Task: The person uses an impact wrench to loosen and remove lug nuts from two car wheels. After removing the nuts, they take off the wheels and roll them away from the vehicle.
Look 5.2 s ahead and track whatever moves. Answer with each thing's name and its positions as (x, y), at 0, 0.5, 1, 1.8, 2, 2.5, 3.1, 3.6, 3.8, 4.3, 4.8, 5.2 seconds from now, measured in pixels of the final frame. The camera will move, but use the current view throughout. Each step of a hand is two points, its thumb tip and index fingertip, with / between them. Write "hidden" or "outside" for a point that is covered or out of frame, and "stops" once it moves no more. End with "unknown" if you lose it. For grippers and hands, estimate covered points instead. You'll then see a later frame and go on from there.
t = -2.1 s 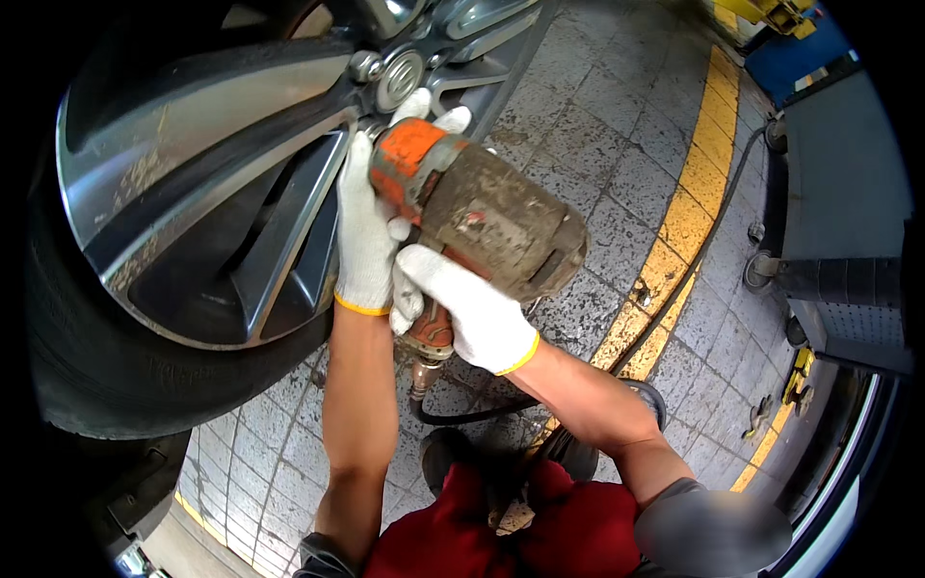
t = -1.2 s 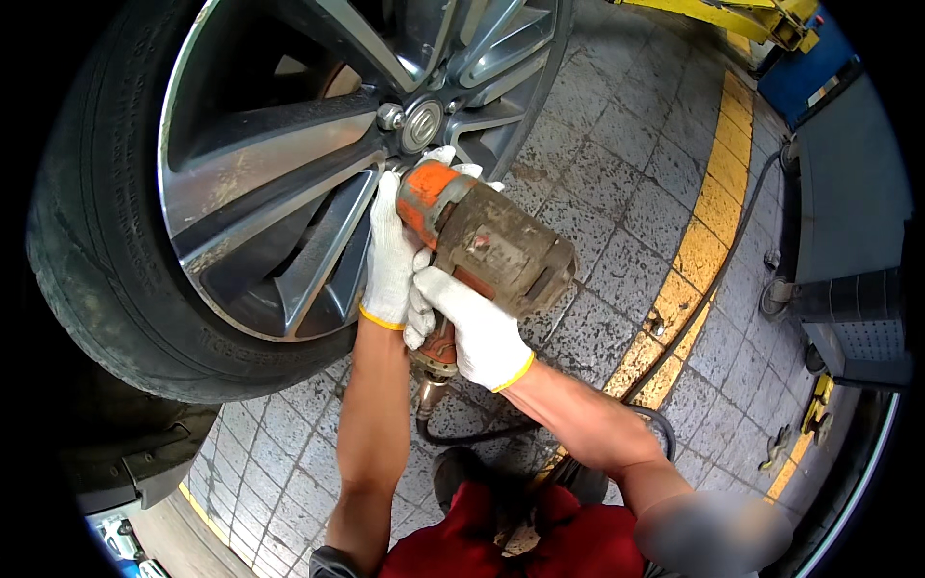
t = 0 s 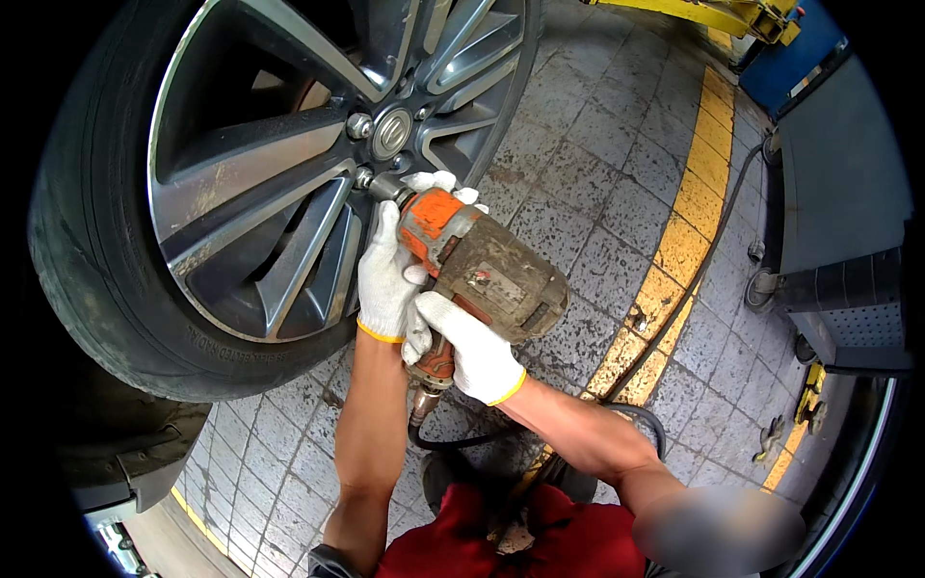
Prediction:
orange and grey impact wrench: (474, 275) (481, 244) (477, 233) (486, 243) (474, 238) (477, 241) (468, 236) (467, 234) (465, 236) (513, 213) (497, 175) (498, 175)
black air hose: (474, 441) (480, 438) (476, 422) (463, 400) (460, 404) (453, 398) (463, 414) (471, 421) (471, 415) (488, 415) (484, 396) (481, 390)
left hand: (375, 203)/(429, 180) (407, 178)/(450, 168) (390, 175)/(430, 152) (381, 190)/(416, 165) (382, 181)/(436, 154) (374, 201)/(407, 183) (377, 193)/(426, 170) (379, 177)/(427, 159) (387, 174)/(441, 158) (440, 134)/(490, 129) (414, 109)/(470, 103) (416, 112)/(471, 104)
right hand: (423, 304)/(415, 306) (442, 261)/(432, 253) (435, 252)/(421, 247) (431, 262)/(425, 256) (428, 261)/(416, 254) (427, 257)/(417, 259) (420, 254)/(412, 249) (424, 252)/(414, 243) (421, 256)/(411, 245) (470, 224)/(457, 216) (449, 194)/(438, 191) (453, 193)/(444, 197)

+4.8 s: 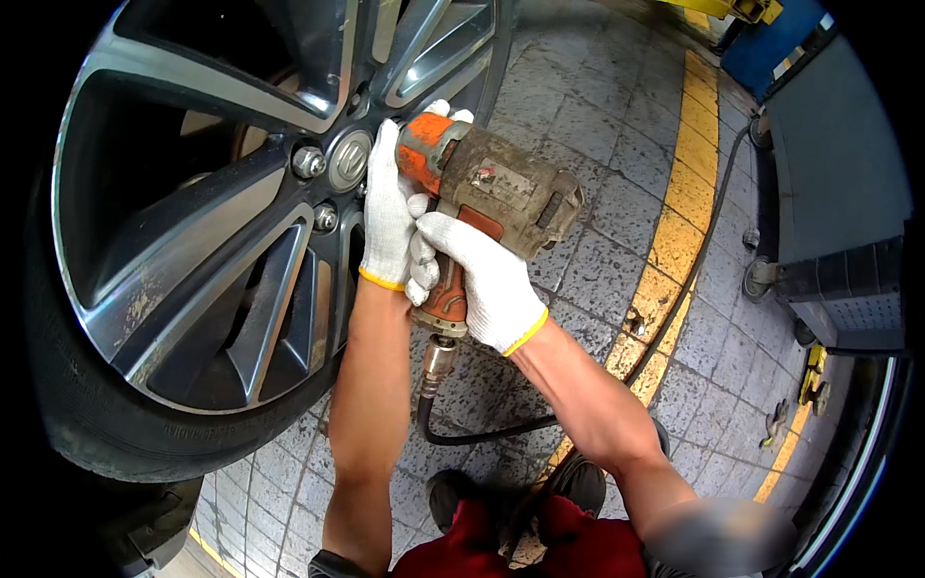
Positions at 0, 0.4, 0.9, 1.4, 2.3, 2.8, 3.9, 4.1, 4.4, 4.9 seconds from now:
orange and grey impact wrench: (480, 191) (481, 191) (481, 196) (488, 199) (521, 255) (519, 281) (475, 246) (477, 247) (473, 251) (465, 250)
black air hose: (484, 436) (481, 432) (483, 442) (493, 460) (510, 474) (541, 487) (487, 474) stops
left hand: (381, 123)/(443, 110) (383, 125)/(445, 111) (387, 125)/(449, 114) (395, 127)/(456, 116) (415, 122)/(434, 140) (439, 201)/(456, 215) (385, 197)/(430, 172) (385, 199)/(429, 170) (382, 189)/(427, 164) (372, 186)/(423, 162)
right hand: (427, 220)/(415, 216) (431, 218)/(422, 222) (432, 225)/(417, 220) (443, 226)/(425, 225) (476, 290)/(464, 276) (481, 326)/(475, 317) (431, 280)/(419, 273) (444, 275)/(429, 270) (429, 284)/(416, 276) (420, 281)/(410, 274)

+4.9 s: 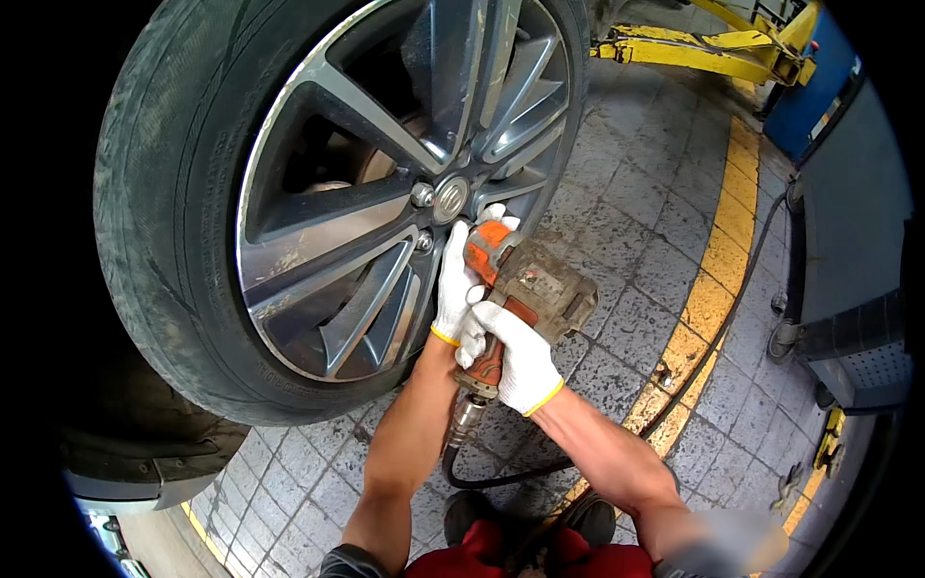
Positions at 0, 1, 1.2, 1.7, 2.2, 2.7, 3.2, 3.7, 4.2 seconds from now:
orange and grey impact wrench: (523, 288) (569, 335) (543, 328) (502, 310) (505, 314) (521, 310) (508, 315) (503, 322) (499, 314)
black air hose: (509, 478) (541, 500) (532, 495) (510, 485) (503, 482) (517, 484) (489, 485) stops
left hand: (450, 223)/(496, 209) (474, 246)/(509, 251) (449, 258)/(493, 253) (416, 257)/(461, 256) (461, 275)/(489, 248) (457, 258)/(482, 235) (449, 249)/(472, 227) unknown
right hand: (484, 307)/(475, 301) (531, 368)/(520, 353) (500, 361)/(488, 342) (455, 346)/(448, 330) (459, 347)/(449, 332) (483, 340)/(462, 332) (456, 346)/(447, 335) (451, 347)/(444, 338) (449, 341)/(441, 331)

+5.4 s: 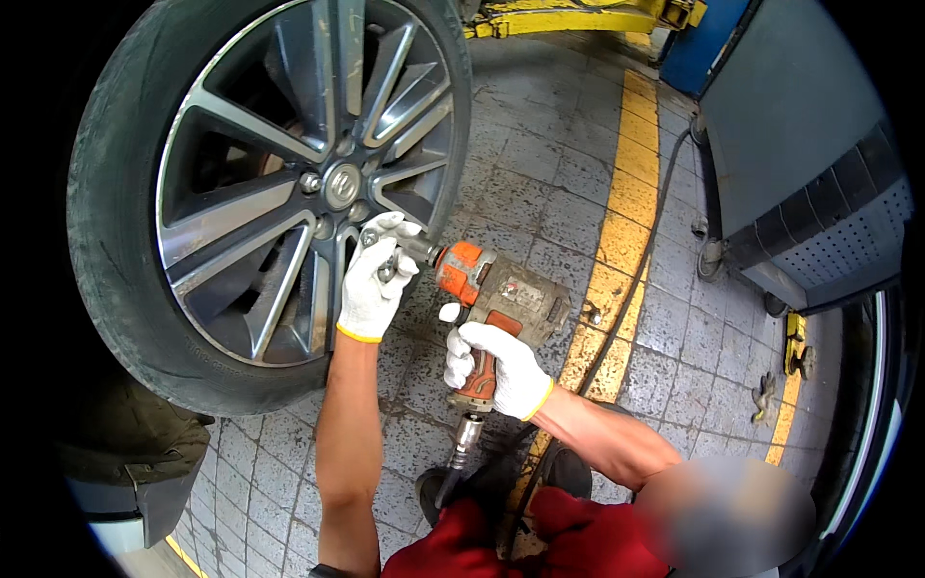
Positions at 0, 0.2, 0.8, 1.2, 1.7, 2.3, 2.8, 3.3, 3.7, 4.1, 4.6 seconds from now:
orange and grey impact wrench: (500, 299) (512, 308) (411, 233) (406, 229) (402, 230) (419, 260) (560, 340) (659, 394) (682, 421) (674, 432) (632, 389)
black air hose: (506, 451) (508, 454) (471, 435) (465, 432) (465, 433) (467, 446) (625, 408) (550, 432) (551, 421) (541, 420) (490, 415)
left hand: (386, 243)/(394, 219) (382, 236)/(385, 216) (316, 197)/(366, 189) (312, 188)/(360, 180) (307, 192)/(351, 183) (308, 192)/(346, 185) (472, 264)/(493, 280) (538, 338)/(533, 332) (559, 394)/(568, 361) (585, 334)/(584, 320) (587, 320)/(580, 314)
right hand: (470, 328)/(453, 323) (474, 340)/(457, 334) (371, 277)/(363, 268) (367, 272)/(360, 265) (360, 274)/(356, 268) (375, 302)/(364, 306) (516, 373)/(503, 358) (636, 406)/(624, 396) (668, 426)/(661, 417) (666, 436)/(654, 428) (606, 393)/(591, 397)

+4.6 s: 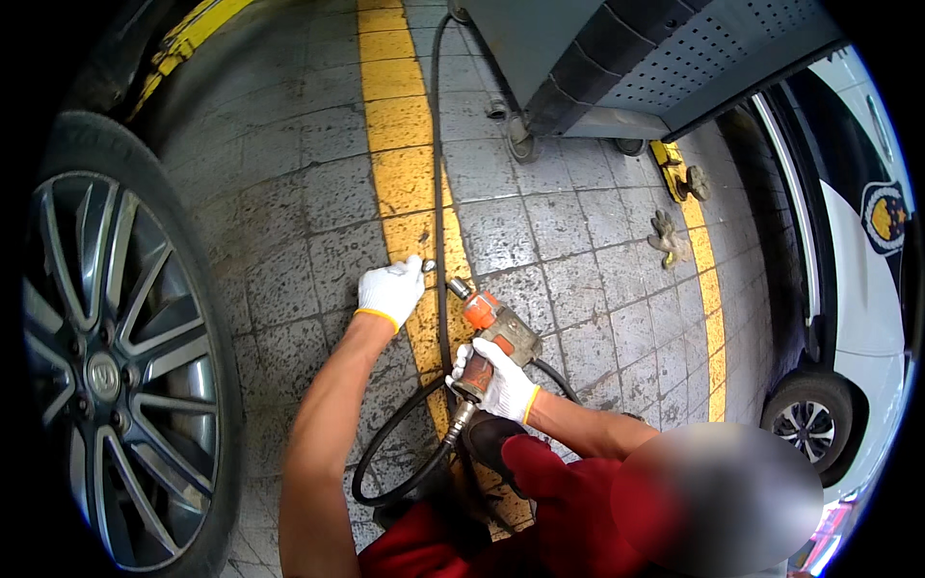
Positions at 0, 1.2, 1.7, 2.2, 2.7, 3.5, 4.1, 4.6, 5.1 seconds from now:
orange and grey impact wrench: (499, 332) (499, 374) (487, 344) (471, 342) stops
alloy car wheel with tire: (118, 368) (118, 368) (118, 368) (118, 368) (118, 368) (106, 329) (163, 308) (158, 293) (210, 356)
black air hose: (390, 423) (420, 465) (362, 446) outside stops
left hand: (419, 277)/(408, 273) (524, 313)/(515, 301) (477, 425)/(453, 374) (445, 442)/(419, 407) (233, 469)/(195, 440) (138, 442)/(141, 419) (267, 423)/(255, 406) (273, 427)/(257, 404) (388, 494)/(363, 465)
right hand: (479, 342)/(467, 353) (504, 273)/(483, 272) (514, 203)/(520, 194) (506, 200)/(513, 187) (391, 159)/(395, 131) unknown

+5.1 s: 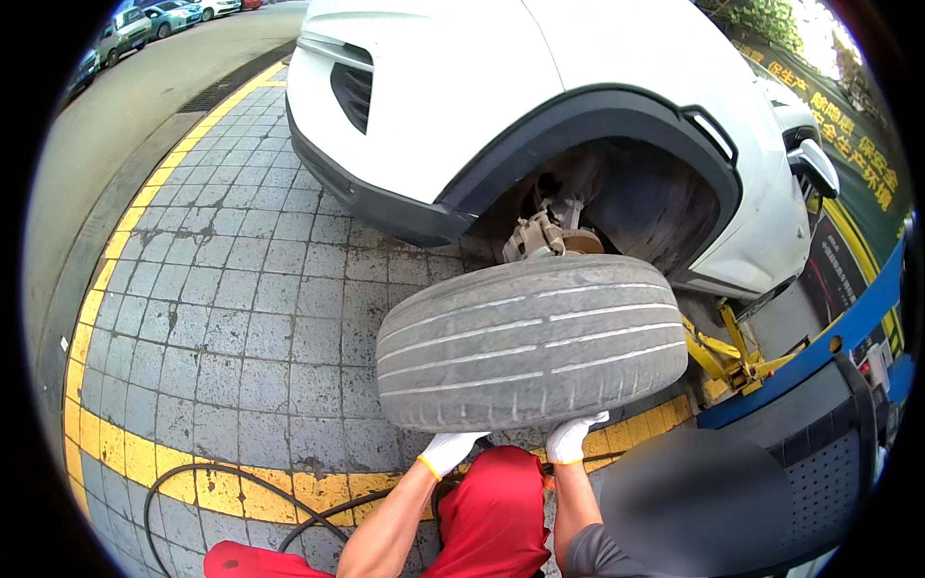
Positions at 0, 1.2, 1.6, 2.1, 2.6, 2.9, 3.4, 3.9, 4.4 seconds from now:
alloy car wheel with tire: (530, 344) (424, 397) (359, 391) (265, 422) (212, 347) (203, 331) (197, 315) (195, 305) (181, 301)
left hand: (497, 433)/(504, 424) (348, 454)/(350, 439) (283, 459)/(290, 444) (88, 474)/(83, 441) (88, 451)/(87, 430) (105, 422)/(81, 395) (90, 349)/(66, 326) (82, 305)/(60, 292) (113, 323)/(99, 307)
right hand: (563, 421)/(583, 406) (609, 409)/(610, 379) (455, 479)/(462, 414) (347, 471)/(379, 410) (228, 302)/(216, 274) (215, 188)/(211, 184) (187, 158)/(198, 153) (175, 149)/(191, 136) (385, 394)/(394, 384)

